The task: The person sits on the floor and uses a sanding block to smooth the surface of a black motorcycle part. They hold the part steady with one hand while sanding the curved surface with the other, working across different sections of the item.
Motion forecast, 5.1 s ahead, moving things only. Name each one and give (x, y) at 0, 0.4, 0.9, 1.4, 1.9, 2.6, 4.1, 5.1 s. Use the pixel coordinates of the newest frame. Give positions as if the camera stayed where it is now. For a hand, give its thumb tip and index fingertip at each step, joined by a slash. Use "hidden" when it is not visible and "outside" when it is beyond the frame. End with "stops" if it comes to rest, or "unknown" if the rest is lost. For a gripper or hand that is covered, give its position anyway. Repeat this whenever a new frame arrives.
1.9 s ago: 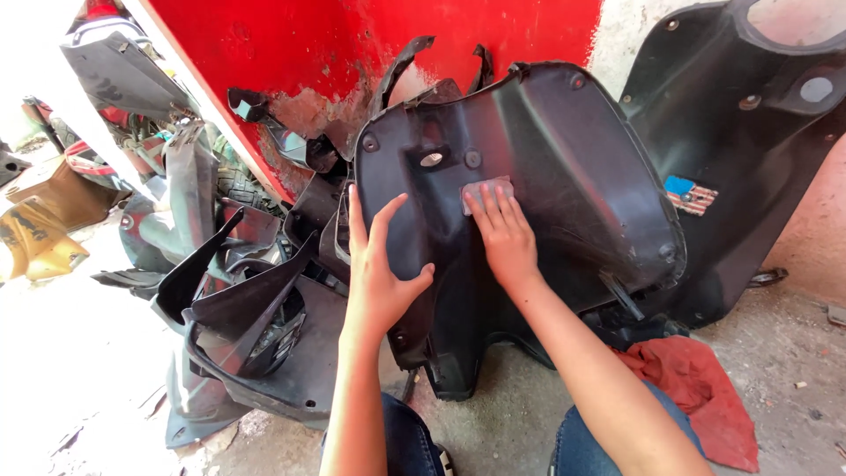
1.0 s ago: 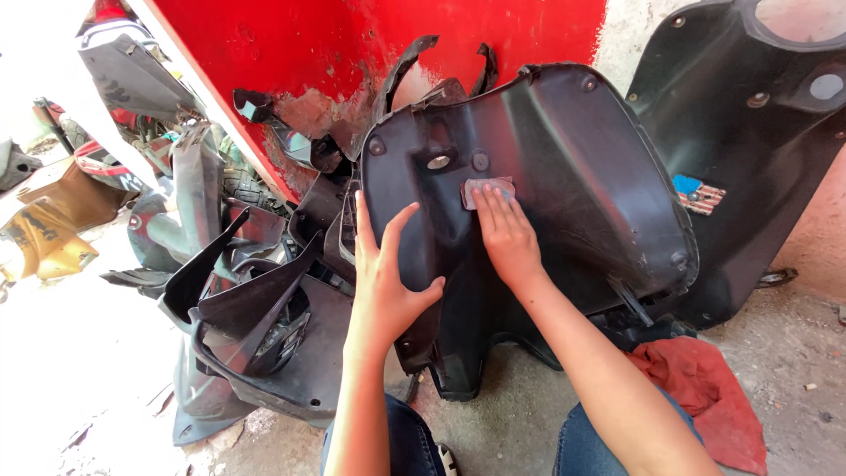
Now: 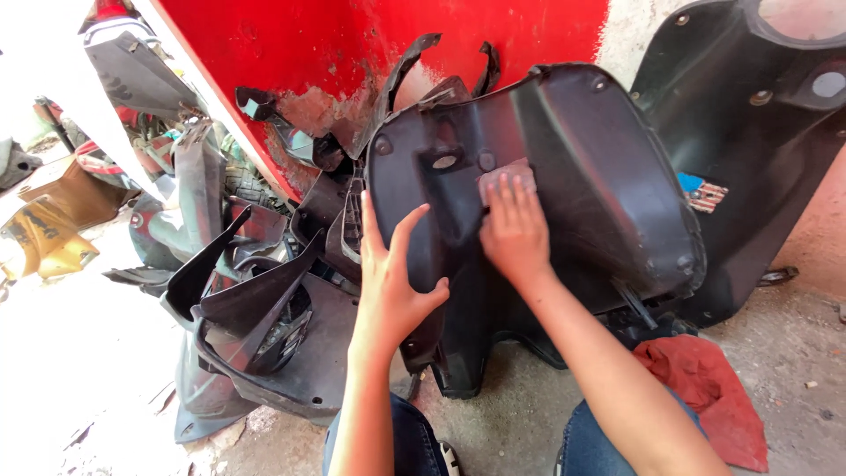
folded piece of sandpaper: (506, 181) (537, 157) (530, 169) (538, 147) (523, 142) (498, 145) (493, 162) (488, 162)
wide black plastic motorcycle panel: (525, 221) (523, 222) (522, 222) (514, 227) (510, 236) (510, 231) stops
left hand: (445, 283)/(422, 206) (442, 285)/(419, 207) (440, 285)/(418, 210) (440, 285)/(412, 209) (438, 287)/(407, 212) (437, 296)/(424, 218) stops
right hand: (490, 217)/(490, 186) (515, 184)/(525, 154) (520, 193)/(517, 163) (531, 176)/(522, 142) (514, 170)/(508, 136) (493, 172)/(485, 137) (488, 188)/(479, 160) (488, 192)/(475, 162)

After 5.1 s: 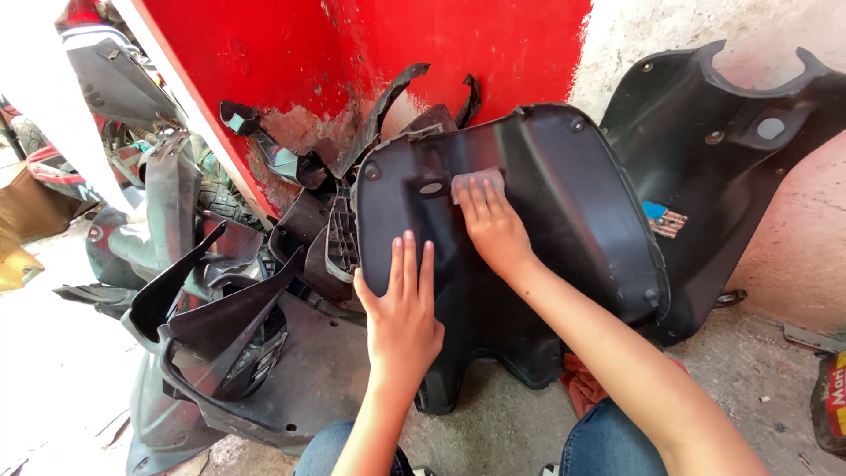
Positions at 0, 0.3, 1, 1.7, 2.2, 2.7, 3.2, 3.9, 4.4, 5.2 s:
folded piece of sandpaper: (477, 185) (478, 185) (494, 160) (519, 155) (517, 201) (538, 178) (552, 162) (533, 146) (512, 179) (520, 216)
right hand: (476, 213)/(465, 184) (477, 212)/(467, 183) (488, 183)/(482, 148) (517, 185)/(505, 152) (514, 231)/(508, 209) (541, 200)/(538, 173) (541, 189)/(543, 165) (521, 171)/(526, 142) (502, 209)/(499, 184) (513, 248)/(508, 222)

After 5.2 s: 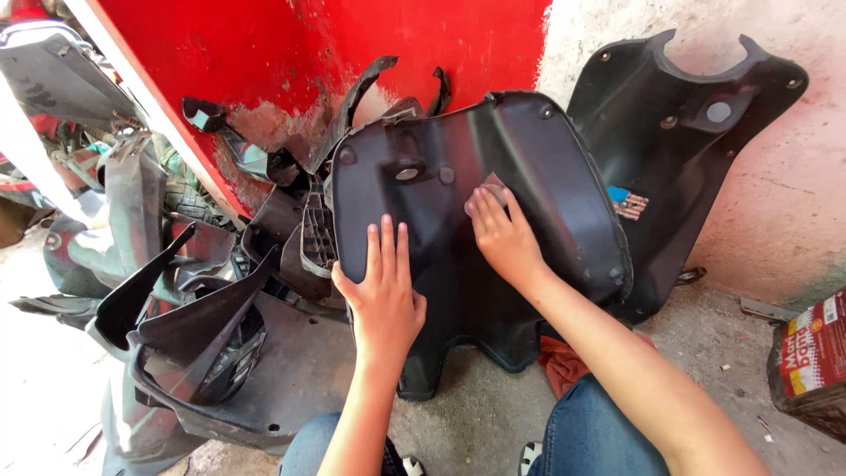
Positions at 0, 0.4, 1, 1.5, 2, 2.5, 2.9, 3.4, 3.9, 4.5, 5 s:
folded piece of sandpaper: (488, 193) (498, 191) (529, 161) (495, 199) (507, 200) (543, 184) (538, 187) (550, 211) (519, 217) (529, 192) (536, 205)
wide black plastic motorcycle panel: (476, 233) (475, 232) (481, 224) (477, 216) (479, 218) (481, 220) (478, 222) (475, 223) (477, 217) stops
left hand: (406, 293)/(397, 225) (405, 295)/(398, 223) (407, 292)/(400, 223) (411, 286)/(398, 219) (407, 282)/(399, 216) (403, 282)/(398, 213) (405, 281)/(398, 214) (402, 281)/(397, 213) (405, 276)/(394, 211) stops
right hand: (482, 225)/(476, 200) (493, 223)/(486, 196) (511, 193)/(509, 164) (484, 228)/(484, 210) (499, 226)/(496, 210) (527, 202)/(525, 190) (524, 210)/(522, 192) (535, 225)/(541, 207) (513, 248)/(513, 223) (517, 226)/(512, 193) (528, 233)/(524, 204)

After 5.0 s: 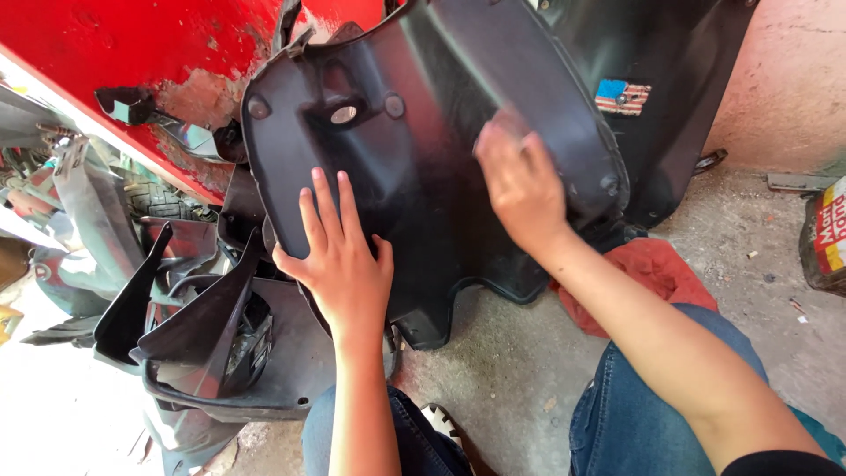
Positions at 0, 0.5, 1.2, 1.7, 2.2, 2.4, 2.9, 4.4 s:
folded piece of sandpaper: (501, 132) (500, 154) (512, 167) (525, 155) (551, 157) (534, 180) (554, 182) (560, 165)
right hand: (498, 166)/(487, 134) (498, 192)/(490, 166) (513, 204)/(504, 179) (523, 192)/(513, 166) (544, 200)/(531, 174) (536, 210)/(529, 191) (551, 216)/(540, 196) (539, 194)/(533, 178)

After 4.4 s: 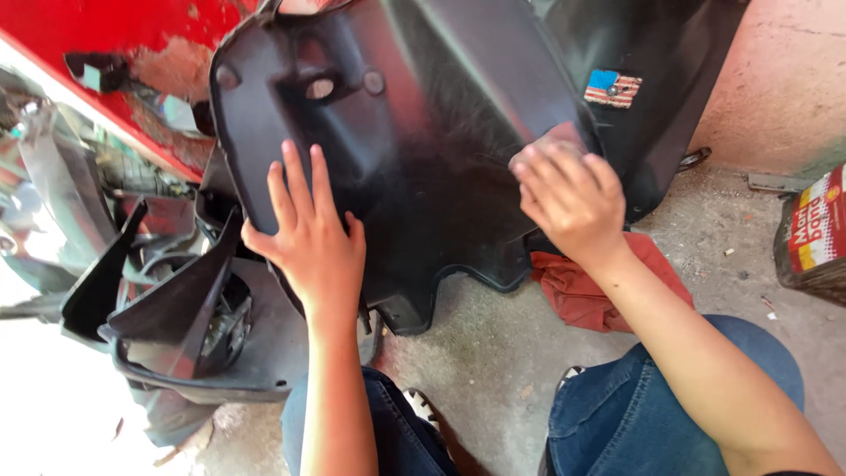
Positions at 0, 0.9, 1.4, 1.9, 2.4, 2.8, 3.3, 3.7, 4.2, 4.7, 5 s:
folded piece of sandpaper: (549, 149) (533, 139) (548, 111) (550, 132) (541, 144) (544, 133) (548, 97) (544, 91) (530, 76) (497, 84) (476, 77)
wide black plastic motorcycle panel: (407, 147) (419, 146) (421, 157) (429, 159) (416, 170) (413, 163) (416, 153) (415, 149) (420, 156) stops
left hand: (344, 218)/(311, 149) (360, 221)/(309, 169) (361, 229)/(335, 182) (372, 213)/(328, 168) (455, 101)/(374, 22) (439, 123)/outside (452, 127)/(389, 2) (453, 126)/(387, 2) (454, 127)/outside (450, 129)/(384, 2) (444, 131)/(384, 4)
right hand: (527, 178)/(521, 162) (521, 164)/(504, 136) (510, 156)/(527, 109) (514, 159)/(536, 122) (512, 174)/(526, 141) (507, 170)/(525, 128) (515, 138)/(523, 93) (512, 131)/(522, 88) (506, 117)/(503, 78) (469, 130)/(465, 86) (451, 124)/(445, 81)

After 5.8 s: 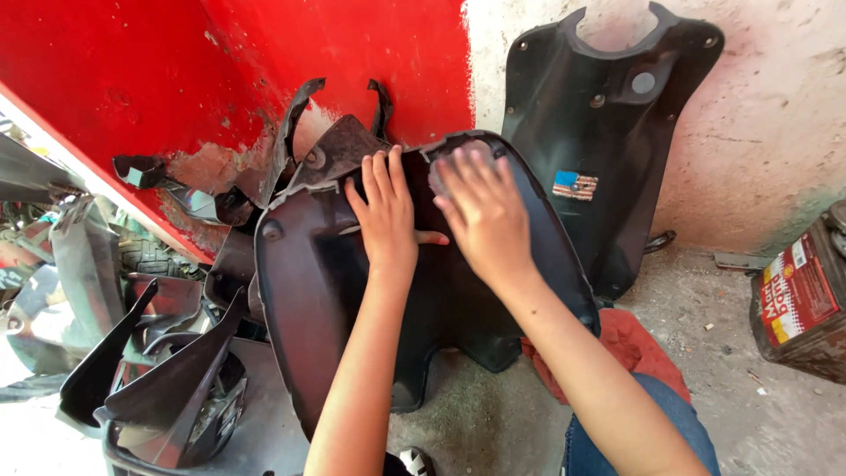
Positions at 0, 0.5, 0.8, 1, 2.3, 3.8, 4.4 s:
folded piece of sandpaper: (461, 167) (470, 177) (478, 186) (483, 193) (498, 224) (530, 251) (536, 262)
wide black plastic motorcycle panel: (419, 266) (415, 262) (413, 261) (411, 261) (406, 261) (400, 254) (392, 248)
left hand: (437, 240)/(390, 149) (441, 239)/(384, 145) (439, 239)/(385, 144) (439, 242)/(384, 145) (437, 241)/(377, 143) (432, 234)/(369, 143) (430, 233)/(366, 140)
right hand: (439, 198)/(443, 160) (446, 209)/(457, 172) (454, 216)/(461, 186) (458, 222)/(468, 192) (475, 255)/(480, 224) (509, 279)/(517, 250) (513, 288)/(526, 259)

